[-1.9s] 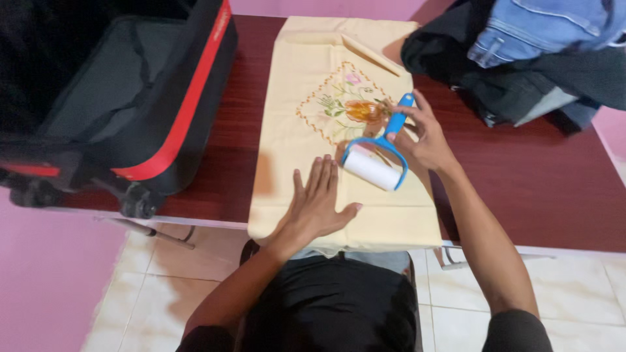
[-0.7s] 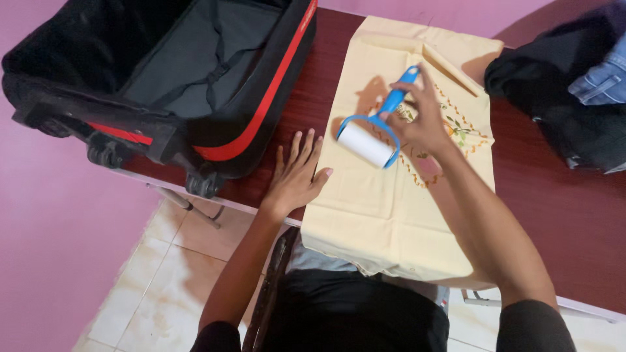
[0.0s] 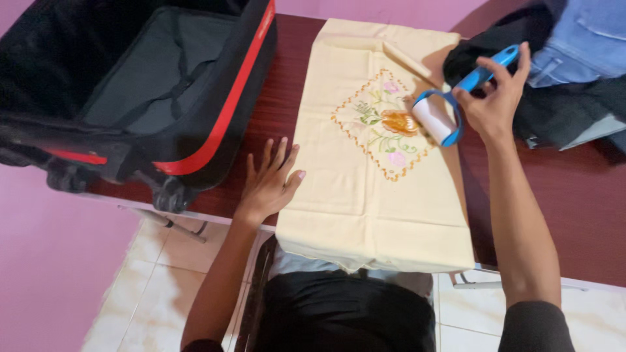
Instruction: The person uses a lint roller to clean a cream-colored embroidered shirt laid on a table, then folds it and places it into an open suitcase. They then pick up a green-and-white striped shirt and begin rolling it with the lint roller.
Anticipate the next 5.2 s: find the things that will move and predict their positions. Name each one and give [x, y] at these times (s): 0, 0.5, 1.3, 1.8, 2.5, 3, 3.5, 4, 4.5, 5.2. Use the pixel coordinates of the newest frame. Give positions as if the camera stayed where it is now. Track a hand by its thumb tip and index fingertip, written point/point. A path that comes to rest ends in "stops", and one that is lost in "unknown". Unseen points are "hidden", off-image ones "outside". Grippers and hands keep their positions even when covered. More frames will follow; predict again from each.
blue lint roller: [454, 101] [442, 129] [456, 132] [466, 135] [448, 147] [443, 151] [444, 146] [447, 145] [442, 151] [444, 141]
left hand: [302, 174]/[295, 145] [303, 177]/[292, 146] [377, 197]/[381, 166] [394, 149]/[400, 125] [382, 177]/[392, 154] [388, 152]/[396, 130] [373, 167]/[377, 137] [369, 173]/[372, 141] stops
right hand: [458, 93]/[477, 67] [445, 129]/[457, 102] [465, 124]/[484, 92] [476, 126]/[493, 95] [450, 141]/[453, 113] [447, 143]/[454, 115] [445, 144]/[451, 118] [451, 140]/[456, 109] [445, 146]/[447, 115] [446, 141]/[449, 110]

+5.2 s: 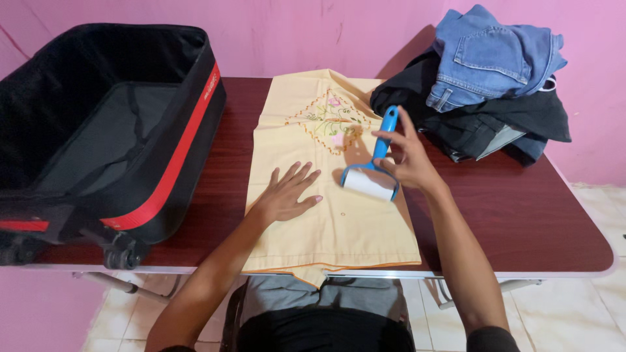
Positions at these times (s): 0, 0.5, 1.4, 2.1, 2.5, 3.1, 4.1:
blue lint roller: [376, 163] [375, 171] [351, 158] [284, 179] [292, 181] [379, 141] [394, 170]
left hand: [320, 199]/[317, 171] [319, 199]/[317, 171] [269, 220]/[264, 186] [253, 217]/[249, 191] [253, 217]/[247, 191] [259, 218]/[249, 191] [343, 183]/[346, 163]
right hand: [377, 163]/[373, 138] [376, 169]/[374, 135] [354, 155]/[350, 121] [286, 174]/[271, 143] [296, 176]/[282, 144] [382, 132]/[393, 111] [401, 167]/[403, 143]

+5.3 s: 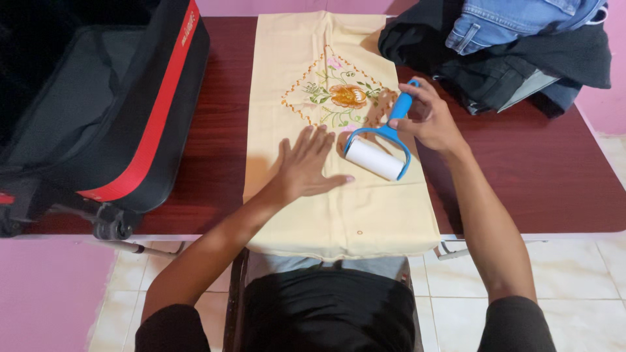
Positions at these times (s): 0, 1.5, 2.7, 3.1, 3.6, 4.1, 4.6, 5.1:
blue lint roller: [385, 135] [383, 128] [398, 111] [380, 123] [370, 126] [388, 110] [407, 97] [394, 84]
cream embroidered shirt: [335, 132] [331, 136] [329, 146] [332, 149] [329, 160] [330, 157] [335, 158] [331, 144]
left hand: [350, 181]/[328, 133] [344, 173]/[316, 126] [338, 161]/[317, 117] [354, 162]/[334, 114] [344, 179]/[319, 119] [321, 152]/[296, 110] [325, 137]/[303, 97] [315, 122]/[300, 90]
right hand: [396, 123]/[404, 87] [386, 117]/[397, 82] [404, 102]/[422, 70] [389, 113]/[403, 79] [378, 116]/[390, 83] [395, 97]/[414, 69] [414, 88]/[442, 63] [395, 74]/[416, 42]

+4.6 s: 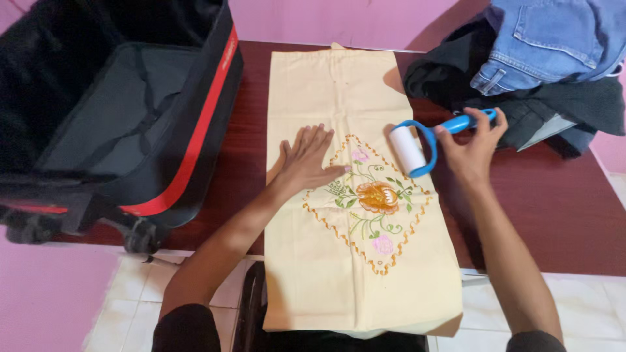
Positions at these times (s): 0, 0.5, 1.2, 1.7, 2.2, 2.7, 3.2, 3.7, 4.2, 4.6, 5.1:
blue lint roller: [431, 138] [419, 125] [373, 123] [351, 134] [317, 136] [384, 111] [412, 138] [409, 151] [405, 173] [405, 164] [383, 190]
cream embroidered shirt: [354, 191] [349, 175] [349, 175] [349, 175] [349, 175] [349, 175] [334, 177] [336, 165] [337, 156] [330, 153] [324, 158]
left hand: [348, 171]/[328, 130] [338, 155]/[324, 122] [321, 144]/[312, 118] [309, 134]/[306, 109] [285, 123]/[283, 104] [292, 123]/[287, 108] [354, 168]/[356, 147] [353, 151]/[353, 129] [365, 158]/[372, 140] [354, 160]/[353, 135] [334, 191]/[335, 160]
right hand: [438, 130]/[467, 109] [420, 115]/[444, 88] [380, 111]/[370, 83] [359, 127]/[344, 97] [321, 127]/[307, 98] [391, 104]/[406, 75] [421, 132]/[437, 104] [419, 140]/[431, 114] [410, 164]/[409, 130] [413, 154]/[419, 121] [387, 177]/[386, 143]

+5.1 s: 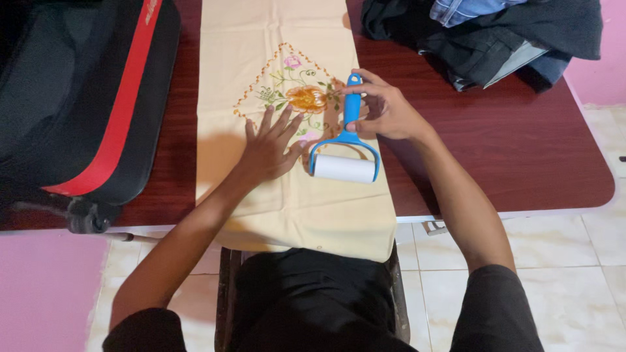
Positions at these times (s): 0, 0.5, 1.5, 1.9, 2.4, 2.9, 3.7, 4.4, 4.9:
blue lint roller: [347, 141] [371, 134] [302, 106] [276, 113] [273, 104] [340, 77] [350, 128] [373, 142] [357, 165]
cream embroidered shirt: [289, 115] [313, 110] [309, 111] [309, 111] [309, 111] [309, 111] [309, 111] [307, 113] [293, 121]
left hand: [300, 148]/[298, 116] [329, 133]/[329, 106] [245, 144]/[239, 111] [242, 136]/[233, 109] [236, 133]/[230, 109] [249, 133]/[234, 109] [306, 120]/[309, 89] [322, 161]/[329, 123] [301, 195]/[308, 145]
right hand: [351, 126]/[345, 90] [376, 124]/[370, 88] [303, 97]/[291, 61] [280, 104]/[266, 68] [278, 97]/[272, 61] [351, 74]/[364, 38] [363, 117]/[363, 83] [381, 136]/[383, 91] [365, 157]/[360, 116]

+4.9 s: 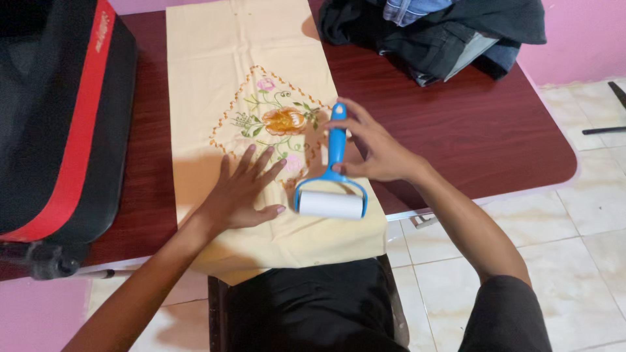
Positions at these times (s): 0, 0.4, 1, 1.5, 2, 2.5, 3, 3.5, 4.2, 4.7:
blue lint roller: [333, 175] [331, 164] [363, 129] [344, 115] [350, 120] [319, 91] [311, 48] [305, 34] [292, 1] [293, 16]
cream embroidered shirt: [266, 135] [270, 131] [291, 137] [299, 149] stops
left hand: [281, 210]/[283, 159] [293, 214]/[276, 152] [322, 209]/[300, 144] [300, 162]/[279, 120] [294, 155]/[274, 112] [290, 152]/[269, 109] [277, 84]/[257, 59] [279, 63]/[262, 41] [277, 58]/[260, 35] [274, 62]/[258, 40]
right hand: [339, 167]/[329, 127] [340, 155]/[333, 118] [378, 124]/[411, 97] [369, 136]/[361, 110] [372, 150]/[364, 115] [333, 132]/[324, 86] [308, 89]/[314, 45] [307, 68]/[308, 34] [295, 31]/outside [310, 34]/[300, 7]

